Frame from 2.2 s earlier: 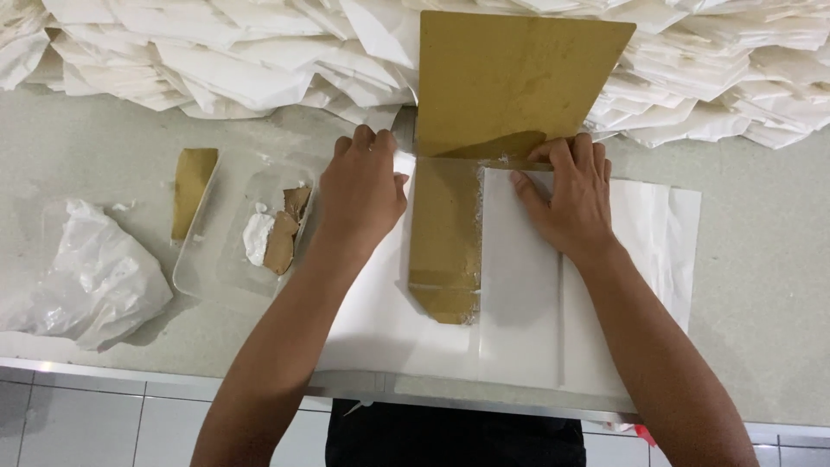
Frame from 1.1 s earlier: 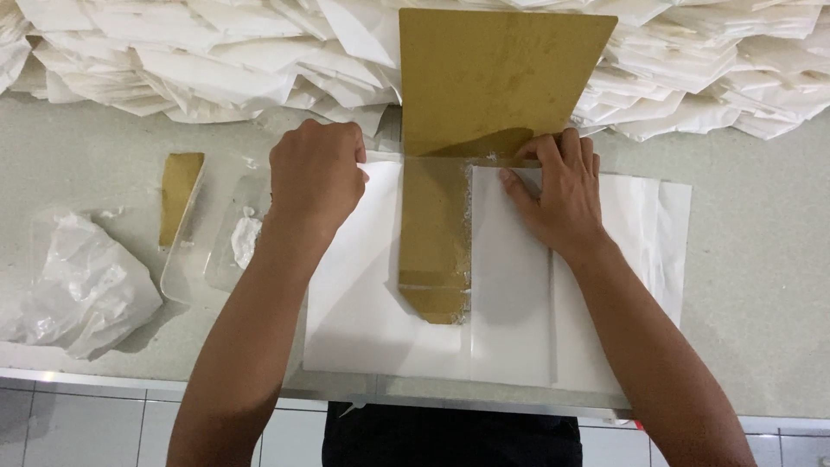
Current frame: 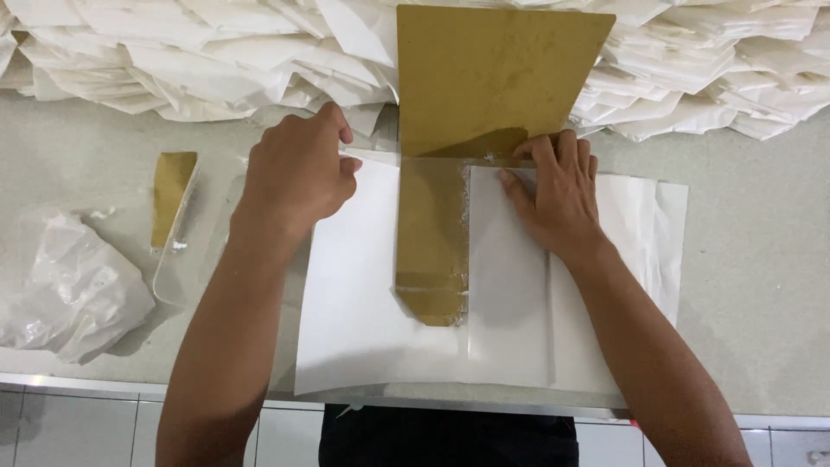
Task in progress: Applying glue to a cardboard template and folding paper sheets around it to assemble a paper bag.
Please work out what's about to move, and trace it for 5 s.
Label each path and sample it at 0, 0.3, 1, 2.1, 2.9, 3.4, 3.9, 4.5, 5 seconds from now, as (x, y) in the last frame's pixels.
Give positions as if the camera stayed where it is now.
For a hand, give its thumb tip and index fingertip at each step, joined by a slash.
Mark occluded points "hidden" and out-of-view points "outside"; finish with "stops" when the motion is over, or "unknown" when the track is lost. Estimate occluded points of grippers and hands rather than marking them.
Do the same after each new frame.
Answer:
white paper sheet: (428, 274) (445, 276) (471, 278) stops
left hand: (341, 163)/(335, 145) (401, 164)/(401, 141) (466, 167)/(464, 161) (473, 172)/(468, 157) (461, 159)/(459, 155) (466, 162)/(461, 158) (473, 168)/(470, 164) (474, 208)/(469, 210) (441, 187)/(436, 167)

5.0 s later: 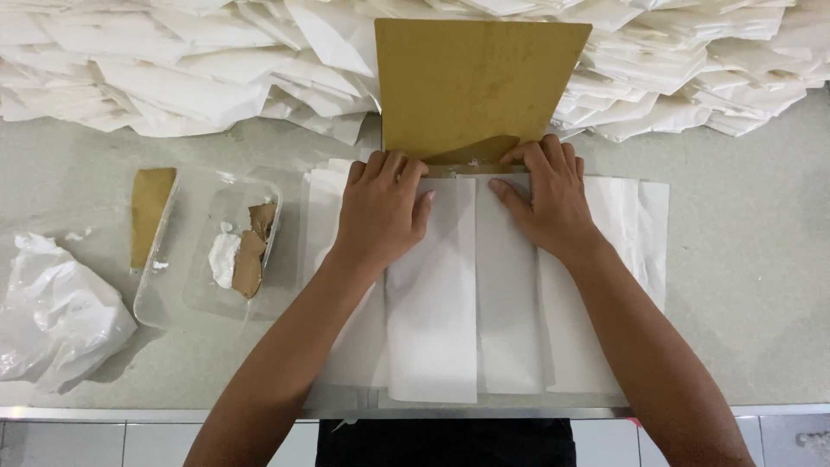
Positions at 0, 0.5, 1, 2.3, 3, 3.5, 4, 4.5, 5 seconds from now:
left hand: (427, 194)/(421, 175) (424, 188)/(416, 184) (420, 173)/(416, 173) (391, 165)/(408, 157) (388, 172)/(404, 181) (407, 172)/(411, 167) (429, 169)/(436, 173) (431, 169)/(442, 167) (421, 175)/(427, 164)

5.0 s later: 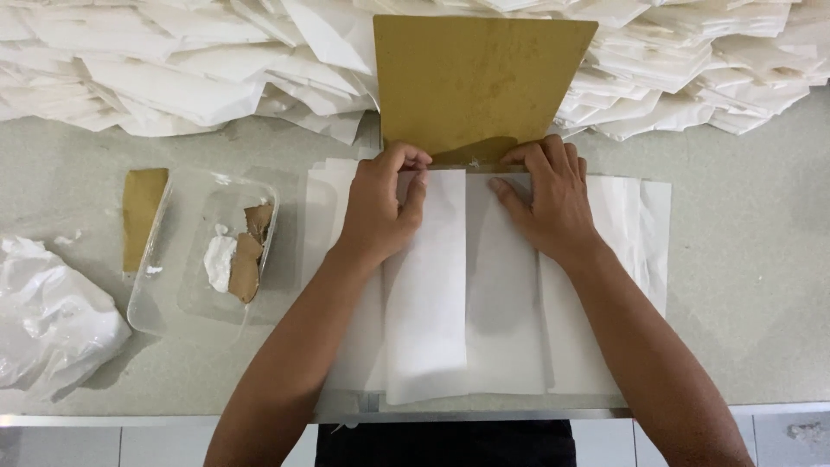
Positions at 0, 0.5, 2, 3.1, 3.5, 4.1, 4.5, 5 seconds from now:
left hand: (422, 175)/(427, 164) (419, 170)/(422, 165) (425, 178)/(431, 169) (427, 176)/(430, 166) (427, 178)/(433, 167) (428, 179)/(434, 168) (429, 178)/(434, 168) (448, 223)/(458, 221)
right hand: (497, 181)/(509, 164) (497, 178)/(509, 162) (495, 182)/(512, 166) (482, 195)/(482, 188) (482, 194)/(479, 187) stops

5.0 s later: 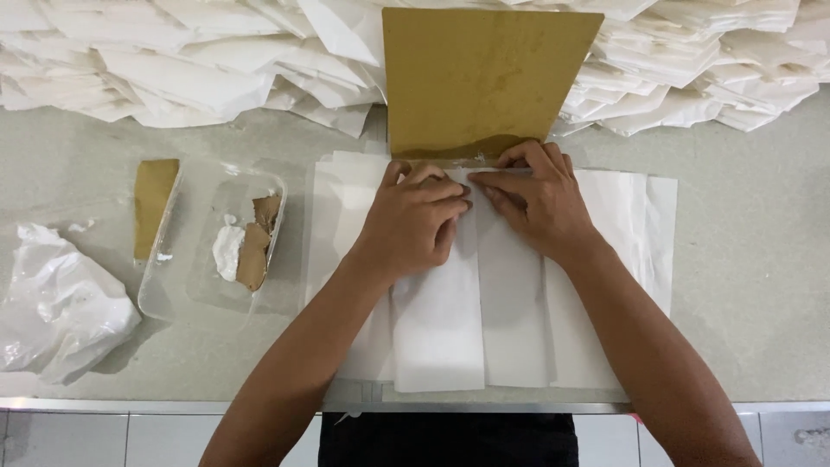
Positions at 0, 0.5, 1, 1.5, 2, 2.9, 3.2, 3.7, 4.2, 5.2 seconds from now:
left hand: (453, 217)/(463, 215) (449, 217)/(468, 203) (459, 285)/(468, 290) (459, 351)/(464, 352) (445, 237)/(465, 230) (446, 203)/(456, 199) (440, 196)/(447, 180) (439, 194)/(440, 185) (435, 195)/(439, 188) (477, 276)/(465, 249)
right hand: (489, 188)/(479, 179) (489, 186)/(480, 177) (490, 186)/(480, 180) (485, 192)/(474, 184) (488, 191)/(479, 183) (483, 192)/(496, 187) (477, 194)/(491, 189) (501, 180)/(517, 182) (495, 189)/(499, 181) (497, 178)/(495, 165)

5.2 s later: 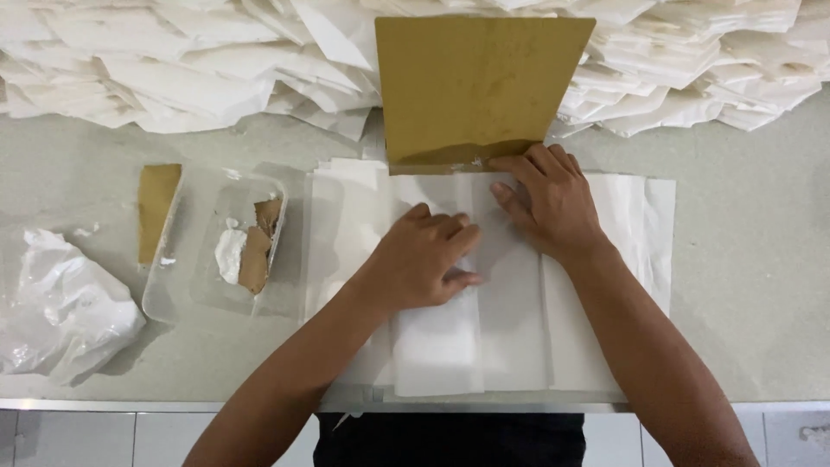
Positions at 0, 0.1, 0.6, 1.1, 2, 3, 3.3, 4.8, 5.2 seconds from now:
left hand: (476, 279)/(464, 252) (482, 295)/(466, 265) (467, 294)/(464, 271) (483, 327)/(479, 274) (492, 387)/(502, 293) (466, 244)/(470, 211) (457, 235)/(459, 209) (390, 187)/(384, 193) (441, 226)/(447, 213)
right hand: (496, 181)/(494, 168) (496, 182)/(494, 168) (497, 183)/(494, 167) (493, 185)/(496, 167) (494, 188)/(501, 166) (500, 187)/(509, 186) (505, 188)/(509, 186) (509, 179)/(516, 182) (506, 181)/(515, 181)

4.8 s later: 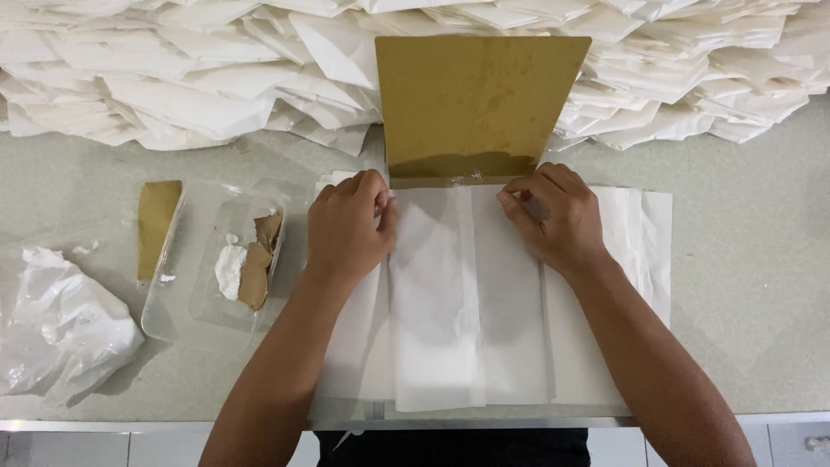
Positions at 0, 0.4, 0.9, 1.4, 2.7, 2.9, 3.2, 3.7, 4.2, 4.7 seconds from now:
left hand: (386, 200)/(380, 207) (437, 239)/(443, 226) (472, 266)/(474, 235) (470, 249)/(474, 217) (464, 237)/(451, 211) (470, 256)/(447, 224) (463, 205)/(444, 201) (470, 248)/(447, 233) (480, 304)/(439, 260) (474, 270)/(426, 251)
right hand: (504, 191)/(510, 194) (501, 194)/(509, 193) (502, 195)/(505, 190) (498, 197)/(504, 190) (497, 198)/(500, 193) (496, 197)/(502, 194) (496, 197)/(502, 193) (498, 199)/(502, 193) (494, 194)/(493, 193) (496, 213)/(494, 225)

